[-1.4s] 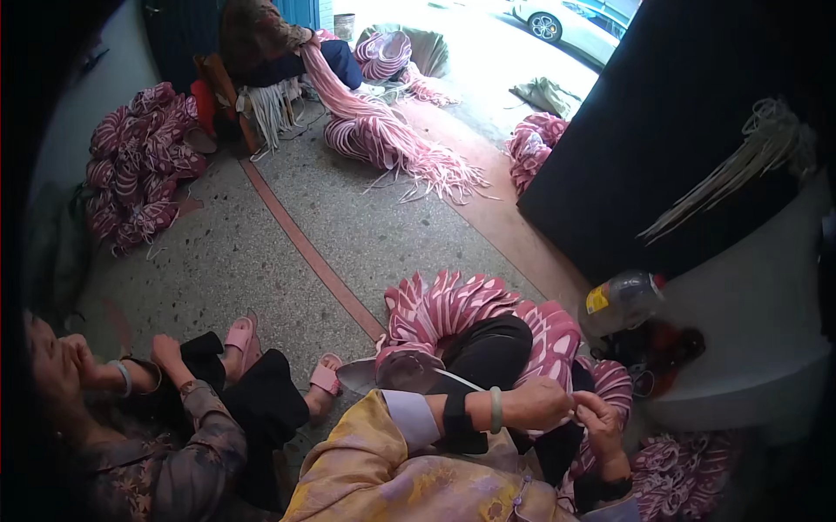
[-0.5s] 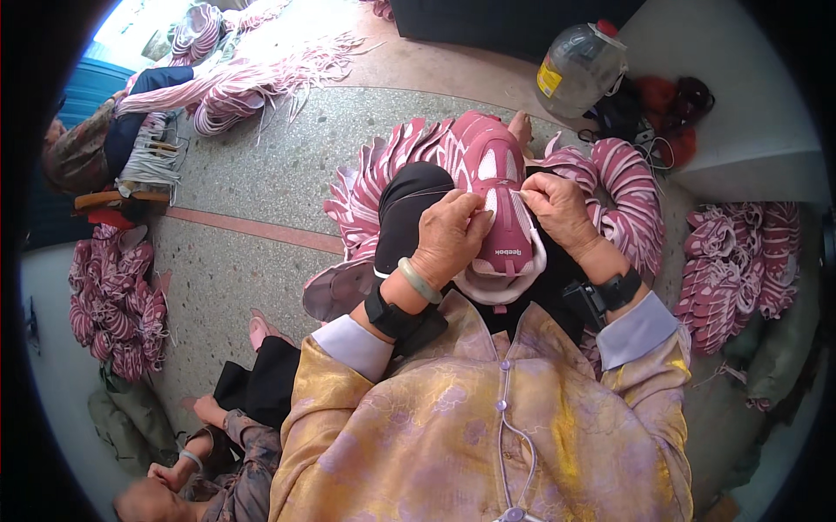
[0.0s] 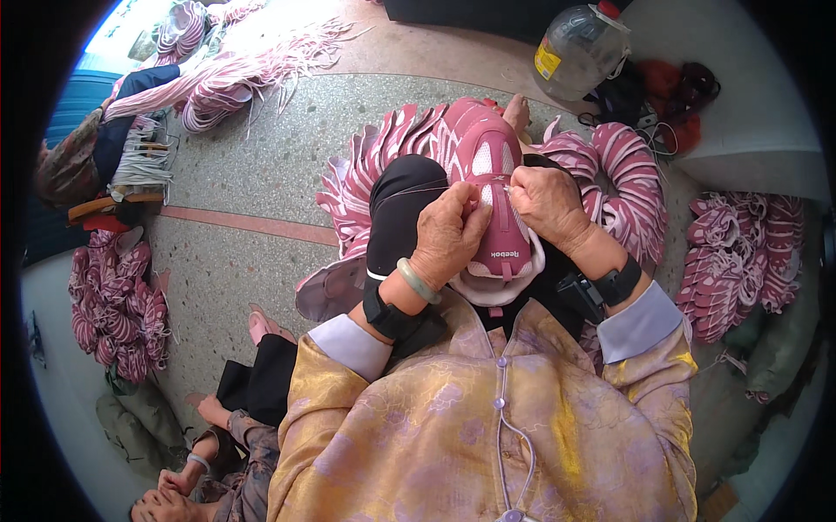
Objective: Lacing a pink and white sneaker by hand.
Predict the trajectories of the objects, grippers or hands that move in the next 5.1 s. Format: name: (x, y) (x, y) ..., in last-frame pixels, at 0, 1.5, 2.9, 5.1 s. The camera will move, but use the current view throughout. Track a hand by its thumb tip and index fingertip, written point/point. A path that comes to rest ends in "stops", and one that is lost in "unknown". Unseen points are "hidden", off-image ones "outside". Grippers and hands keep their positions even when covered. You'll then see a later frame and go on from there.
left hand: (488, 208)/(479, 199) (490, 188)/(484, 187) (367, 194)/(372, 189) unknown
right hand: (514, 185)/(518, 186) (499, 185)/(500, 187) (621, 217)/(616, 208) (732, 246)/(728, 250)

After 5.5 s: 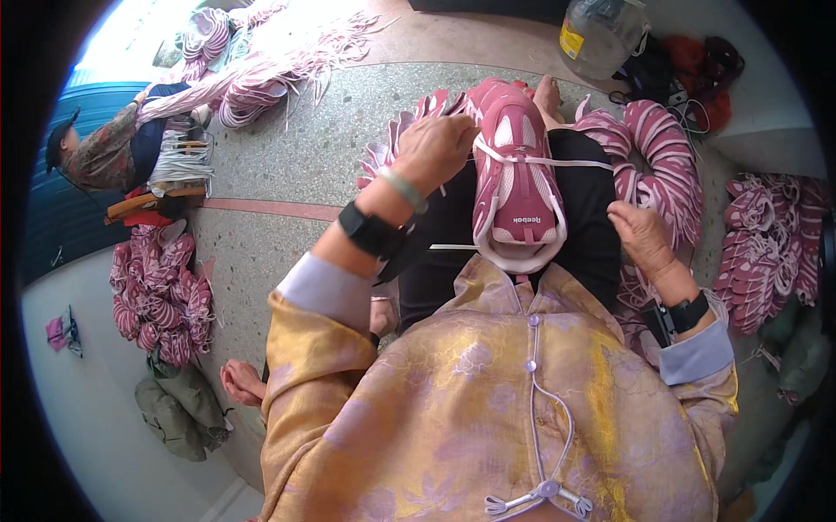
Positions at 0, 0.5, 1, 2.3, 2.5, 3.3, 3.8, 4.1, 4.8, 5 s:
left hand: (475, 133)/(468, 132) (484, 160)/(491, 153) (481, 223)/(467, 227) (539, 117)/(542, 102) (530, 118)/(529, 99) (519, 88)/(505, 84) (548, 101)/(544, 97) (510, 84)/(500, 78) (367, 121)/(348, 137) (279, 129)/(280, 142)
right hand: (613, 214)/(612, 208) (601, 214)/(607, 214) (602, 214)/(606, 216) (601, 211)/(604, 213) (601, 212)/(604, 214) (604, 208)/(604, 208) (605, 199)/(605, 202) (606, 201)/(606, 203) (616, 217)/(615, 218) (632, 228)/(628, 229)

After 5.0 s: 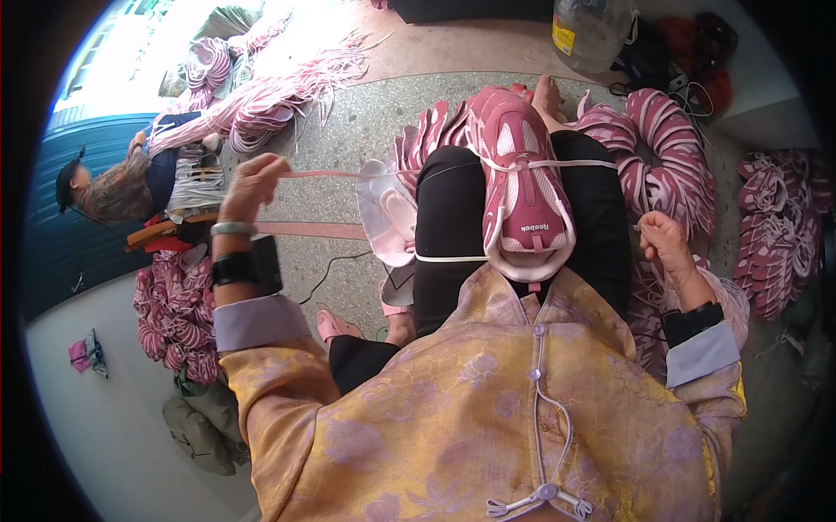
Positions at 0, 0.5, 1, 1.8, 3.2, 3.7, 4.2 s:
pale pink shoelace: (521, 164) (519, 167) (517, 167) (517, 167) (509, 168) (506, 170) (502, 152)
left hand: (285, 158)/(288, 170) (221, 203)/(226, 191) (468, 196)/(475, 205) (482, 185)/(481, 194) (482, 181)/(483, 188) (487, 171)/(482, 184) (492, 160)/(486, 169)
right hand: (642, 225)/(638, 226) (641, 242)/(636, 244) (566, 187)/(568, 197) (550, 162)/(549, 161) (533, 157)/(536, 154) (512, 205)/(511, 183) (517, 204)/(519, 167)

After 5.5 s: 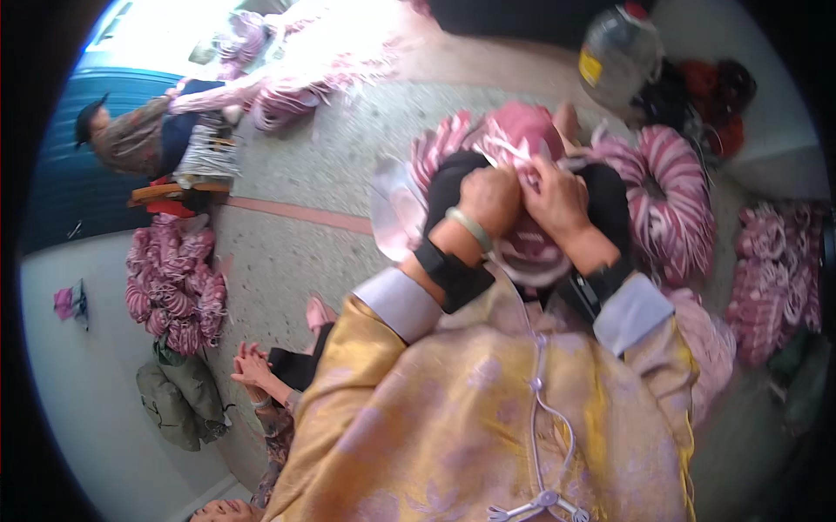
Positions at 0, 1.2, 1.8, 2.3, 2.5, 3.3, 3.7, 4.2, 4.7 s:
pink and white sneaker upper: (526, 196) (534, 202) (538, 205) (539, 208) (533, 203) (545, 217) stops
pale pink shoelace: (515, 153) (530, 168) (533, 165) (535, 167) (522, 158) (563, 178) (556, 189) (539, 194) (552, 196)
left hand: (512, 191)/(505, 186) (533, 200)/(525, 183) (528, 192)/(532, 182) (530, 192)/(532, 190) (526, 189)/(529, 188) (527, 194)/(526, 191) (532, 191)/(539, 179) (518, 194)/(510, 188) (539, 201)/(531, 189)
right hand: (523, 180)/(533, 173) (536, 190)/(546, 180) (538, 185)/(544, 173) (535, 185)/(537, 185) (529, 188)/(532, 190) (699, 347)/(699, 352) (610, 239)/(618, 236) (594, 236)/(595, 238) (694, 321)/(693, 321)

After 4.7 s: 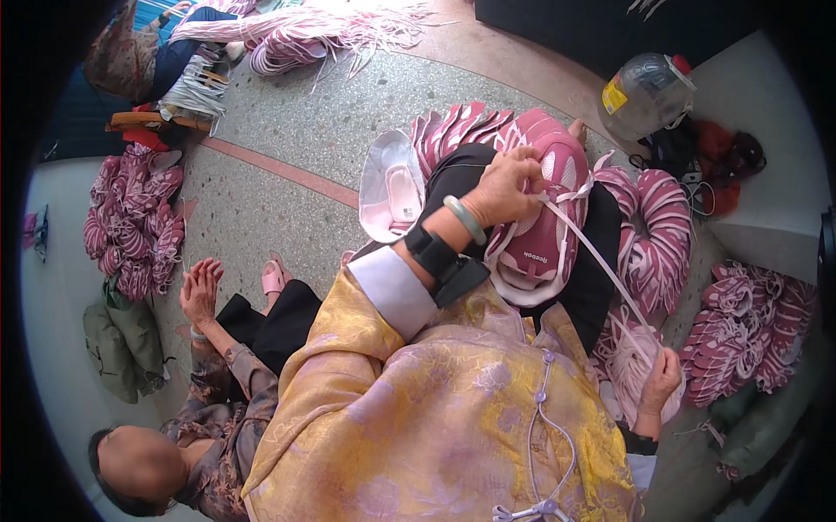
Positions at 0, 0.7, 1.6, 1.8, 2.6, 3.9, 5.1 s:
pink and white sneaker upper: (542, 219) (545, 223) (540, 214) (537, 216) (542, 218) (530, 222) (522, 218)
pale pink shoelace: (551, 202) (564, 192) (582, 192) (559, 196) (570, 195) (484, 258) (531, 208)
left hand: (542, 205)/(536, 191) (556, 194)/(539, 166) (572, 213)/(548, 146) (545, 205)/(531, 138) (551, 212)/(550, 205) (164, 218)/(180, 213) (285, 189)/(304, 176)
right hand: (661, 352)/(659, 351) (555, 225)/(579, 185) (573, 219)/(576, 190) (561, 218)/(560, 201) (563, 215)/(556, 201) (554, 221)/(559, 203) (526, 208)/(541, 200)

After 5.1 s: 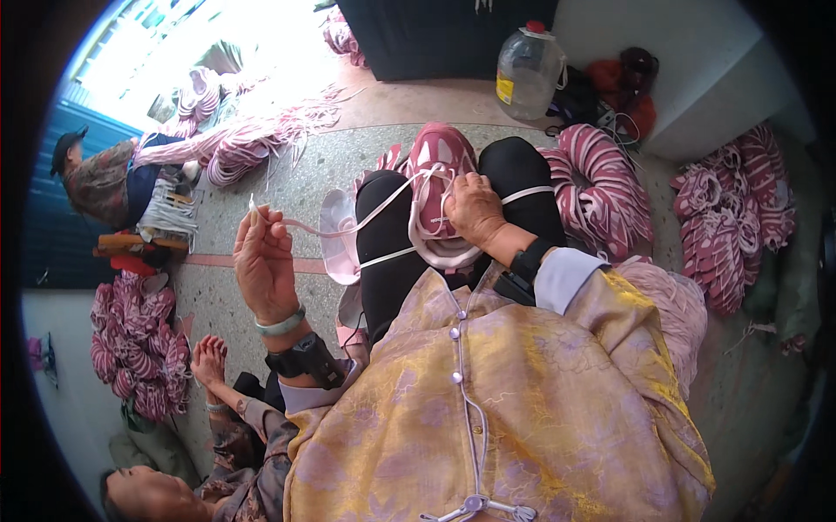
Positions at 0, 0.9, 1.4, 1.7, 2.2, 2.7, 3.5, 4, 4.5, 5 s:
pink and white sneaker upper: (441, 198) (428, 200) (456, 191) (459, 197) (451, 200) (448, 202) (447, 200) (440, 190) stops
pale pink shoelace: (428, 175) (408, 174) (388, 206) (391, 199) (426, 177) (433, 175) (437, 170) (428, 167) (419, 157) (432, 158)
left hand: (251, 219)/(261, 208) (281, 219)/(288, 210) (294, 218)/(306, 216) (301, 221)/(309, 221) (308, 232)/(316, 228) (312, 224)/(321, 219) (317, 214)/(324, 212) (313, 177)/(320, 176) (291, 95)/(304, 91) (374, 121)/(385, 124)
right hand: (448, 194)/(459, 185) (440, 198)/(444, 191) (477, 183)/(480, 174) (481, 188)/(483, 177) (467, 196)/(474, 185) (461, 198)/(470, 188) (464, 188)/(471, 178) (538, 206)/(522, 195) unknown

